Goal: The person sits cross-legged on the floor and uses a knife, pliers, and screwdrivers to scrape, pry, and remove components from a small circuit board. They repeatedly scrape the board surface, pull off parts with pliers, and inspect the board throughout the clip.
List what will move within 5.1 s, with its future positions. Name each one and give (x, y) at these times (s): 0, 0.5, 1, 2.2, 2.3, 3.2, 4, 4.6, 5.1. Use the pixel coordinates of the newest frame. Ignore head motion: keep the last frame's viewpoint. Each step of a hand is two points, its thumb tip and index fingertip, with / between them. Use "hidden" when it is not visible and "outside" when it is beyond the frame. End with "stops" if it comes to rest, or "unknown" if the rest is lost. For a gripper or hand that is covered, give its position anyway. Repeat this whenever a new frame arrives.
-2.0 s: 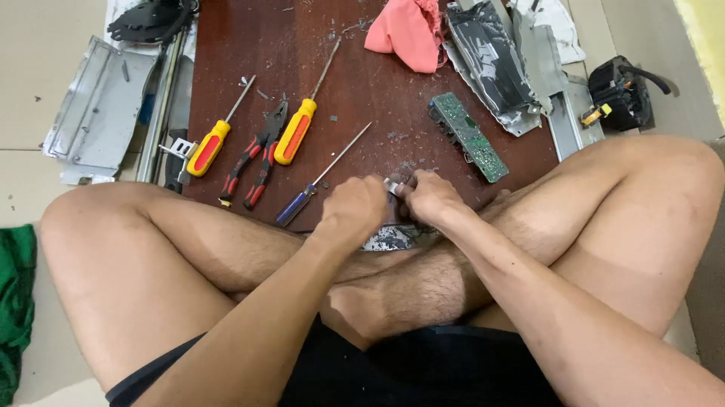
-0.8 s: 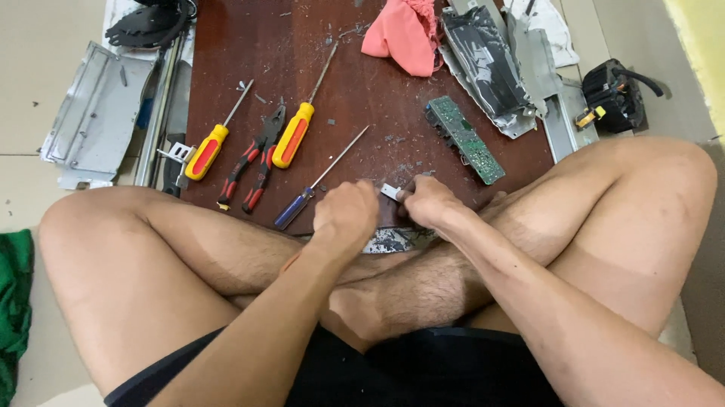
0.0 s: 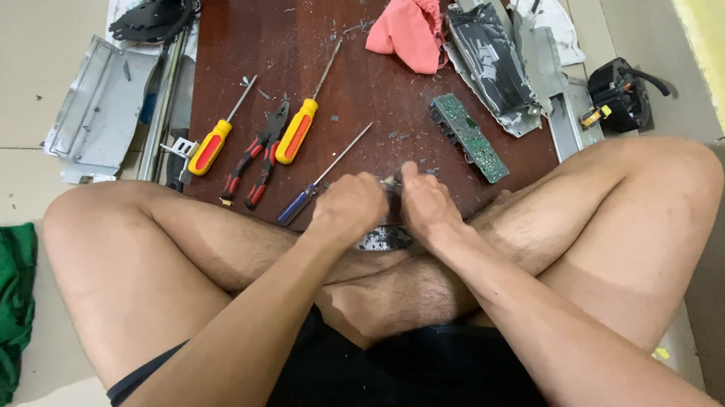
wooden-handled knife: (389, 181) (368, 176) (381, 174) (369, 178) (372, 180) (286, 260) (267, 248) (364, 171) (278, 242)
left hand: (364, 194)/(363, 203) (363, 180)/(353, 188) (373, 185)/(365, 193) (357, 194)/(352, 198) (362, 187)/(354, 198) (369, 188)/(362, 201) (345, 197)/(345, 204) (352, 180)/(350, 185) (350, 182)/(349, 188)
right hand: (410, 197)/(404, 184) (403, 204)/(408, 194) (399, 195)/(398, 197) (398, 197)/(400, 197) (397, 198)/(398, 195) (407, 182)/(406, 205) (431, 190)/(424, 187) (409, 186)/(408, 203) (408, 193)/(407, 213)

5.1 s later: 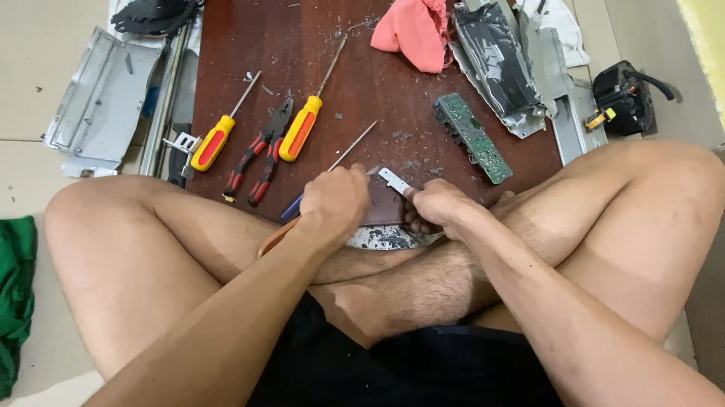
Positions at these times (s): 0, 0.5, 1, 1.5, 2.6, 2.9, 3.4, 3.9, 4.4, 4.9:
wooden-handled knife: (279, 237) (283, 243) (280, 240) (285, 238) (274, 240) (280, 240) (256, 244) hidden hidden hidden
small silver metal strip: (397, 182) (396, 183) (396, 183) (395, 183) (392, 184) (389, 192) (401, 179) (394, 170) (391, 177) (352, 168)
left hand: (353, 179)/(351, 186) (364, 193)/(366, 201) (364, 185)/(357, 197) (370, 184)/(364, 195) (360, 178)/(353, 187) (365, 202)/(359, 196) (341, 182)/(329, 186) (369, 166)/(376, 158) (349, 173)/(344, 174) (345, 164)/(345, 171)
right hand: (410, 192)/(408, 212) (406, 193)/(408, 212) (406, 190)/(409, 211) (404, 197)/(412, 208) (412, 207)/(407, 198) (390, 207)/(401, 209) (393, 202)/(391, 208) (403, 181)/(422, 180) (409, 171)/(415, 177) (390, 184)/(389, 182)

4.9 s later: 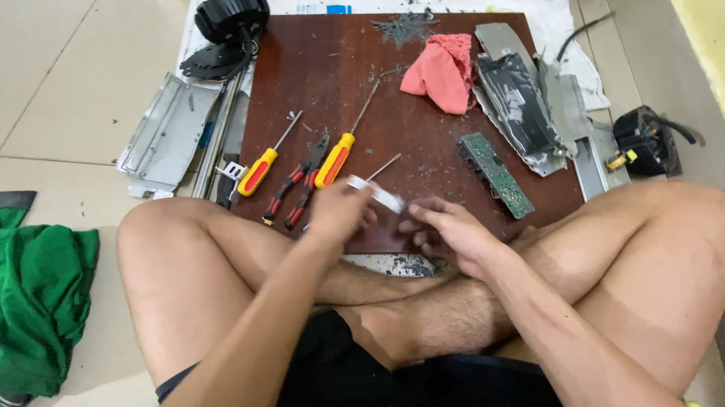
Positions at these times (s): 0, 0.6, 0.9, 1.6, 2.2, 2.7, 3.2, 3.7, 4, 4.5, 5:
wooden-handled knife: hidden (305, 171) (305, 171) (305, 171) (305, 171) (305, 171) (305, 171) (305, 171) (321, 158) (295, 151) (288, 157)
small silver metal strip: (376, 193) (244, 153) (180, 134) stops
green circuit board: (496, 175) (496, 175) (467, 155) (448, 202) (426, 191) (419, 194) (420, 199) (454, 206) (472, 188) (472, 198) (482, 183)
blue-handled screwdriver: (378, 171) (378, 171) (378, 171) (378, 171) (379, 210) (399, 221) (391, 216) (375, 205) (404, 213) stops
left hand: (369, 191)/(369, 197) (179, 140)/(188, 162) (329, 204)/(321, 201) (345, 212)/(335, 201) (375, 223)/(372, 219) (391, 252)/(399, 237) (388, 235)/(389, 220) (366, 220)/(357, 219) (313, 179)/(302, 165) (294, 176)/(290, 165) (303, 190)/(292, 182)
right hand: (411, 209)/(410, 208) (423, 223)/(425, 227) (470, 178)/(493, 155) (458, 196)/(462, 183) (434, 203)/(436, 171) (429, 204)/(430, 178) (424, 210)/(428, 185) (432, 196)/(460, 183) (462, 166)/(454, 171) (472, 149)/(449, 173) (492, 135)/(449, 169)

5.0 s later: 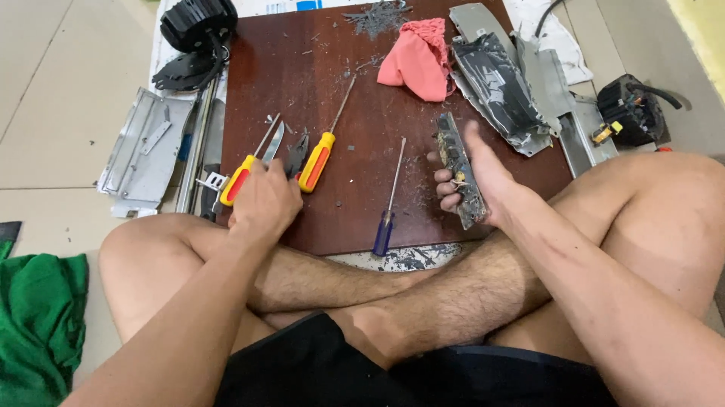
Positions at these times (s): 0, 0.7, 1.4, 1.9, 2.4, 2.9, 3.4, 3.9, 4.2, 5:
wooden-handled knife: (270, 155) (258, 177) stops
green circuit board: (459, 170) (447, 177) (435, 155) (452, 147) (442, 170) (444, 167) (446, 174) (452, 183) (455, 182) (487, 162)
red and black pliers: (292, 165) (361, 172) (397, 177) (415, 172) (387, 219) (395, 230) (391, 196) (383, 207) (384, 227) (390, 192)
left hand: (289, 187)/(278, 179) (355, 196)/(354, 197) (387, 189)/(374, 195) (410, 179)/(394, 194) (403, 215)/(407, 225) (409, 209)/(423, 210) (388, 212)/(369, 206) (402, 215)/(396, 218) (410, 188)/(419, 209) (414, 200)/(395, 214)
right hand: (476, 119)/(435, 156) (443, 121)/(437, 167) (435, 134)/(439, 164) (454, 134)/(477, 156) (442, 142)/(441, 174) (448, 131)/(439, 166) (443, 144)/(446, 180) (428, 154)/(440, 176) (430, 153)/(442, 173) (456, 131)/(492, 146)

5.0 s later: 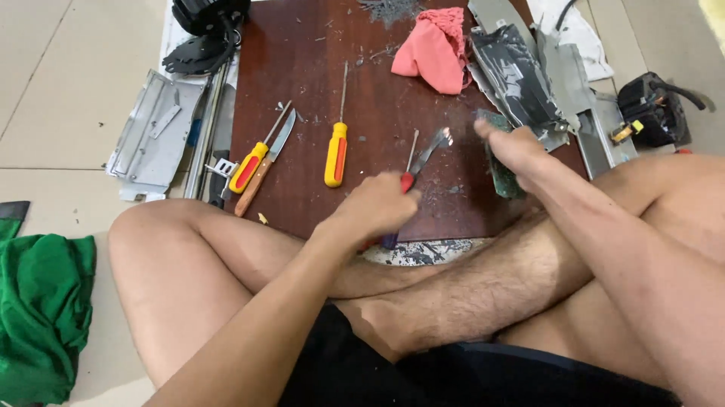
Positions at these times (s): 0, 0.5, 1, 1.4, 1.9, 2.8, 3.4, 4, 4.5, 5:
wooden-handled knife: (266, 162) (266, 162) (266, 162) (266, 162) (266, 162) (292, 133) (427, 186) (413, 183) (419, 193) (421, 192)
red and black pliers: (408, 180) (397, 195) (350, 185) (341, 195) stops
small dark gray component: (444, 138) (426, 164) (436, 169) (427, 186) (435, 181) (437, 173) (428, 176) (428, 181) (426, 185) (426, 189)
left hand: (424, 192)/(405, 205) (402, 206)/(394, 209) (349, 196)/(325, 181) (393, 211)/(387, 198) (353, 184)/(335, 177) (291, 156)/(278, 149) (424, 196)/(421, 176) (404, 189)/(404, 175) (414, 199)/(418, 178) (416, 201)/(420, 184)
right hand: (469, 123)/(505, 140) (430, 157)/(426, 146) (440, 171)/(437, 158) (430, 183)/(433, 179) (436, 182)/(435, 181) (449, 170)/(440, 168) (440, 175)/(443, 182) (433, 182)/(439, 184) (434, 187)/(432, 190) (431, 186)/(434, 194)

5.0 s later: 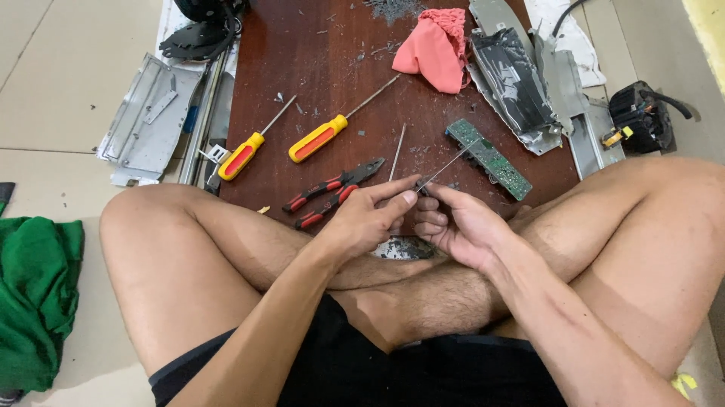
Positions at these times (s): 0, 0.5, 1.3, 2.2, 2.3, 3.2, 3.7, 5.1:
wooden-handled knife: (421, 187) (418, 184) (413, 182) (392, 177) (406, 176) (417, 191) (404, 180) (386, 178)
left hand: (413, 197)/(416, 181) (412, 191)/(413, 172) (405, 190)/(410, 176) (387, 174)/(391, 168) (398, 180)/(403, 171) (416, 200)/(412, 177) (401, 193)/(403, 176) (378, 182)/(383, 178)
right hand: (427, 183)/(430, 191) (429, 179)/(431, 185) (427, 179)/(426, 180) (416, 191)/(420, 182) (416, 192)/(420, 182) (420, 187)/(419, 190) (422, 186)/(419, 188) (430, 185)/(432, 188)

